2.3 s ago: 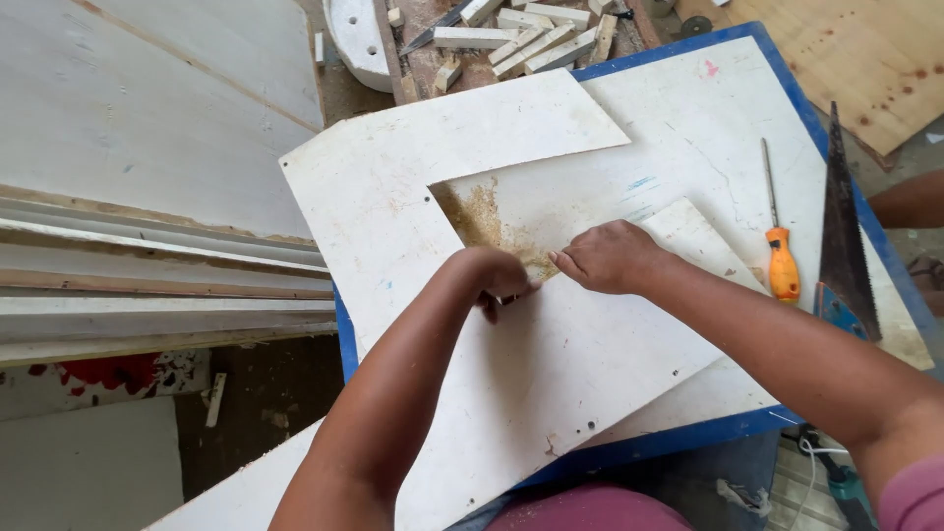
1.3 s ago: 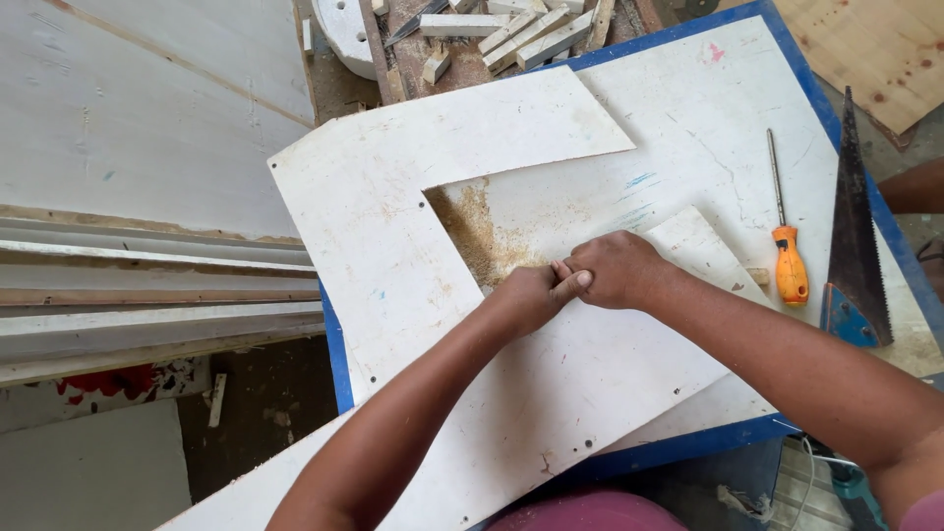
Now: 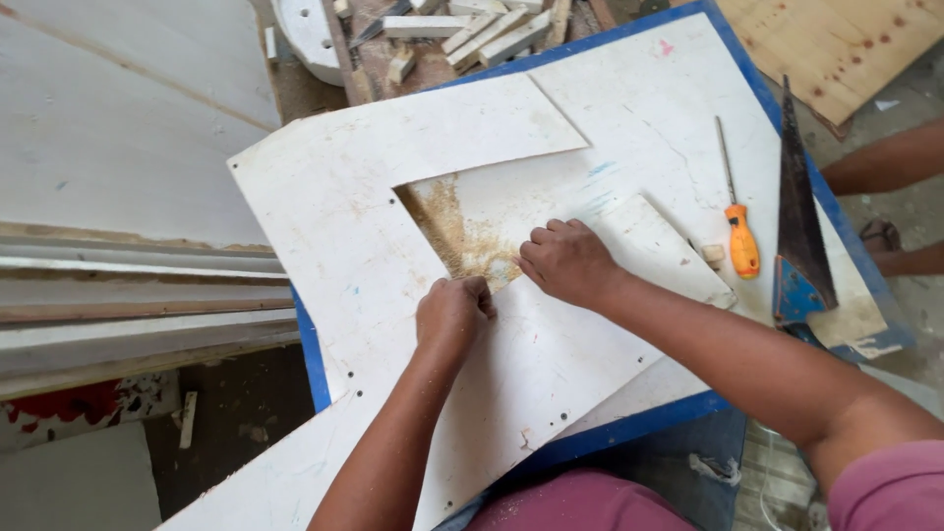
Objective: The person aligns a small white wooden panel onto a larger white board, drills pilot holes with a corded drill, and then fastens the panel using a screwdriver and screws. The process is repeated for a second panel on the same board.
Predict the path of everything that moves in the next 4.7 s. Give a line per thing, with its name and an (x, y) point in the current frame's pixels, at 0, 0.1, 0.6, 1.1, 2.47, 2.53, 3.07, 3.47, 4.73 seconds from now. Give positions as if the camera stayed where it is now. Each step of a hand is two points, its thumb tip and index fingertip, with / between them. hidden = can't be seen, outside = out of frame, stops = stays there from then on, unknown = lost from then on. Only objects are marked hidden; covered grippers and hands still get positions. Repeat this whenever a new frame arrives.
left hand: (489, 306)/(493, 315) (485, 302)/(489, 314) (491, 311)/(491, 316) (482, 310)/(483, 311) (497, 320)/(492, 304) (496, 320)/(491, 306) (494, 320)/(488, 303) (496, 318)/(492, 300) (515, 355)/(492, 328)
right hand: (521, 258)/(534, 260) (523, 259)/(539, 261) (525, 260)/(534, 260) (634, 216)/(631, 214) unknown

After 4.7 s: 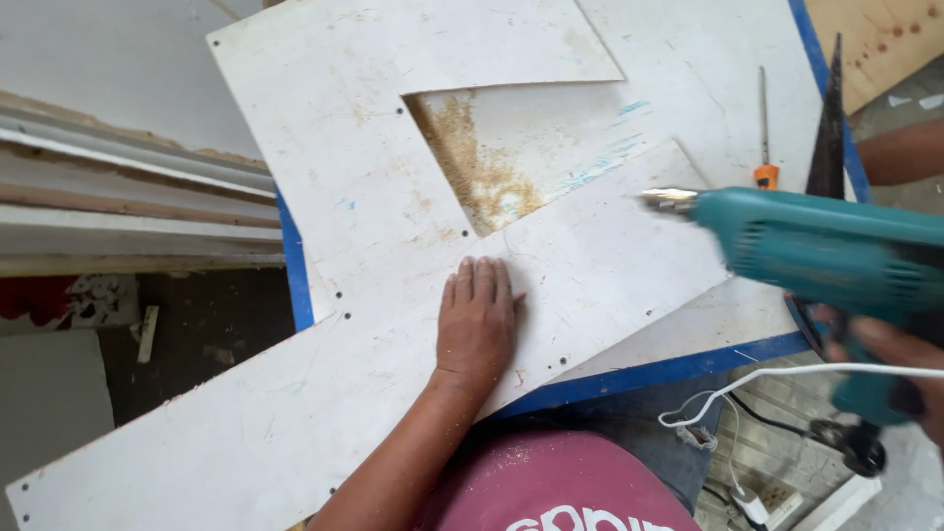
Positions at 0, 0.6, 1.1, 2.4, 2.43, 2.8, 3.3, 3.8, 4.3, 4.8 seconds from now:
teal corded drill: hidden (610, 231) (606, 227) (509, 211) (509, 211) (523, 198) (538, 183) (550, 183) (542, 191) (549, 185)

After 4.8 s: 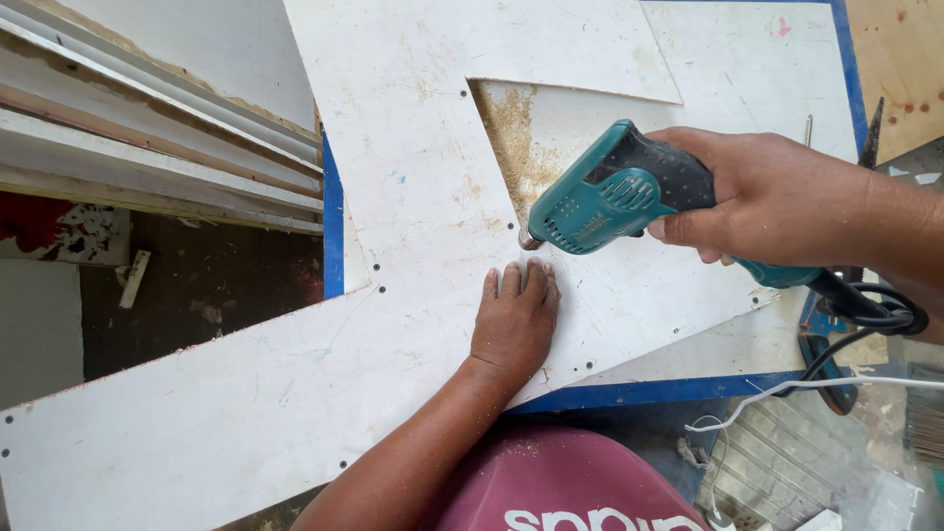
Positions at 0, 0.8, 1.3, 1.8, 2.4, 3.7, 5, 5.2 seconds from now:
teal corded drill: (622, 190) (579, 223) (578, 214) (577, 219) (577, 218) (567, 206) outside outside
right hand: (652, 230)/(627, 160) (621, 265)/(586, 184) (615, 252)/(579, 177) (615, 258)/(575, 180) (615, 256)/(574, 184) (610, 247)/(578, 191) unknown

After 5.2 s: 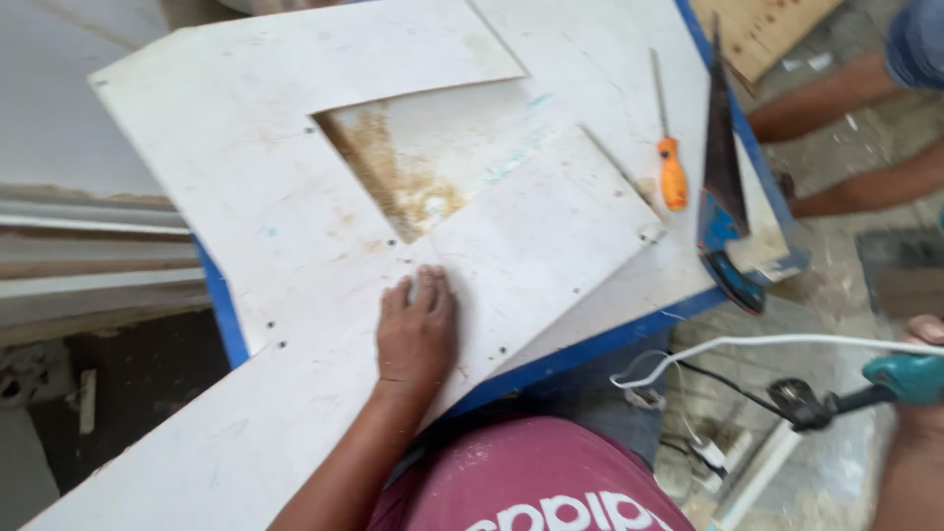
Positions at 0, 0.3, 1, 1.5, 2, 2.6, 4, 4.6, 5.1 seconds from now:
teal corded drill: (907, 378) (885, 358) (797, 323) (590, 431) stops
orange-handled screwdriver: (668, 150) (668, 150) (668, 150) (668, 150) (668, 150) (668, 150) (668, 150) (666, 140) (647, 65)
right hand: outside (861, 397)/(831, 390) (755, 336)/(726, 355) (790, 285)/(793, 280) (643, 244)/(644, 239) (501, 221)/(492, 217) (395, 249)/(418, 249) (650, 156)/(680, 130) (671, 74)/(684, 60)

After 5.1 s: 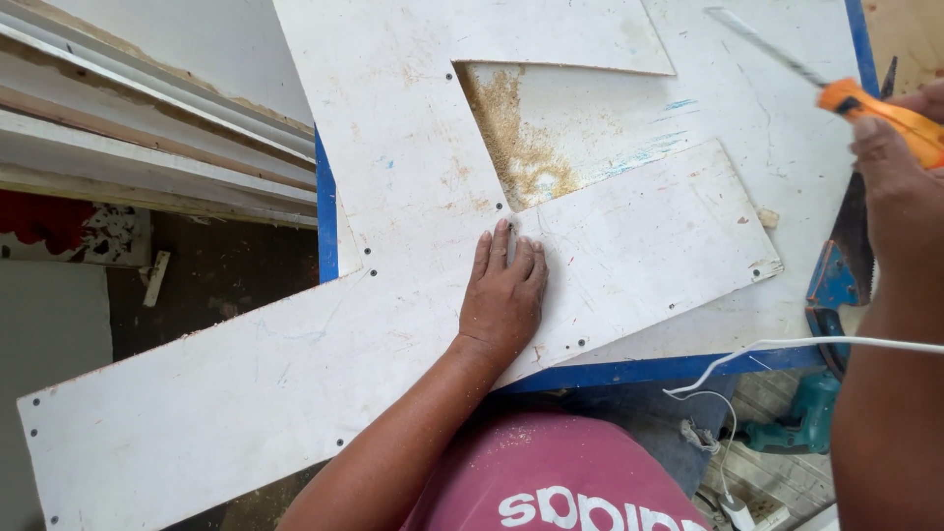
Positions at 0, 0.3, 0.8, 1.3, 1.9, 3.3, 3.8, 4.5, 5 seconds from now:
orange-handled screwdriver: (844, 99) (659, 143) (581, 183) (545, 181) (530, 172) (519, 176) (524, 162) (529, 166) (533, 162)
right hand: (869, 114)/(893, 102) (673, 133)/(776, 90) (588, 154)/(624, 123) (584, 158)/(542, 72) (515, 166)/(513, 76) (498, 165)/(514, 106) (506, 144)/(529, 83) (497, 181)/(532, 114) (490, 183)/(518, 130)

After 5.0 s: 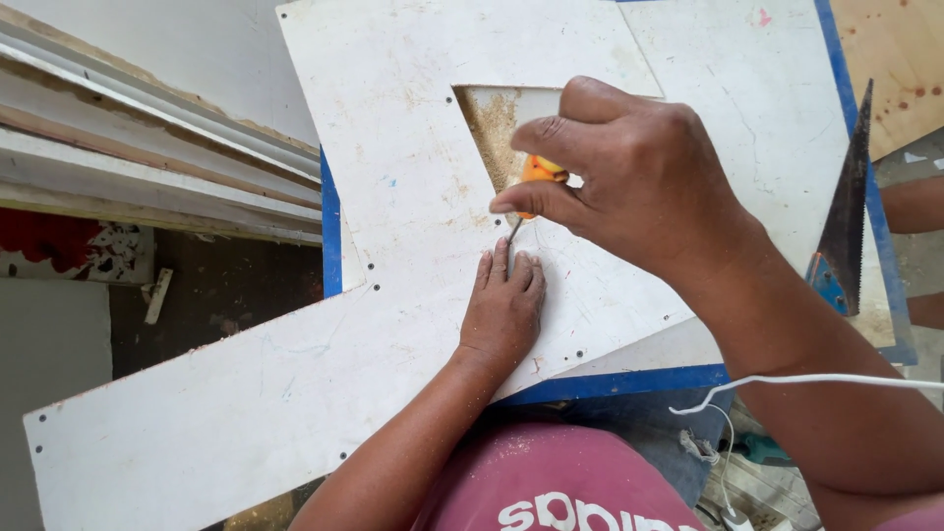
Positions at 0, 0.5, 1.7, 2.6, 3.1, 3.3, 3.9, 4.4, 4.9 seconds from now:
orange-handled screwdriver: (534, 180) (515, 197) (519, 195) (529, 213) (520, 208) (533, 196) (523, 191) (533, 197) (537, 191)
right hand: (494, 200)/(520, 151) (538, 172)/(470, 138) (549, 177)/(482, 157) (552, 196)/(493, 172) (544, 197)/(486, 179) (488, 217)/(525, 173) (490, 216)/(533, 174) (502, 179)/(543, 142) (495, 191)/(570, 170)

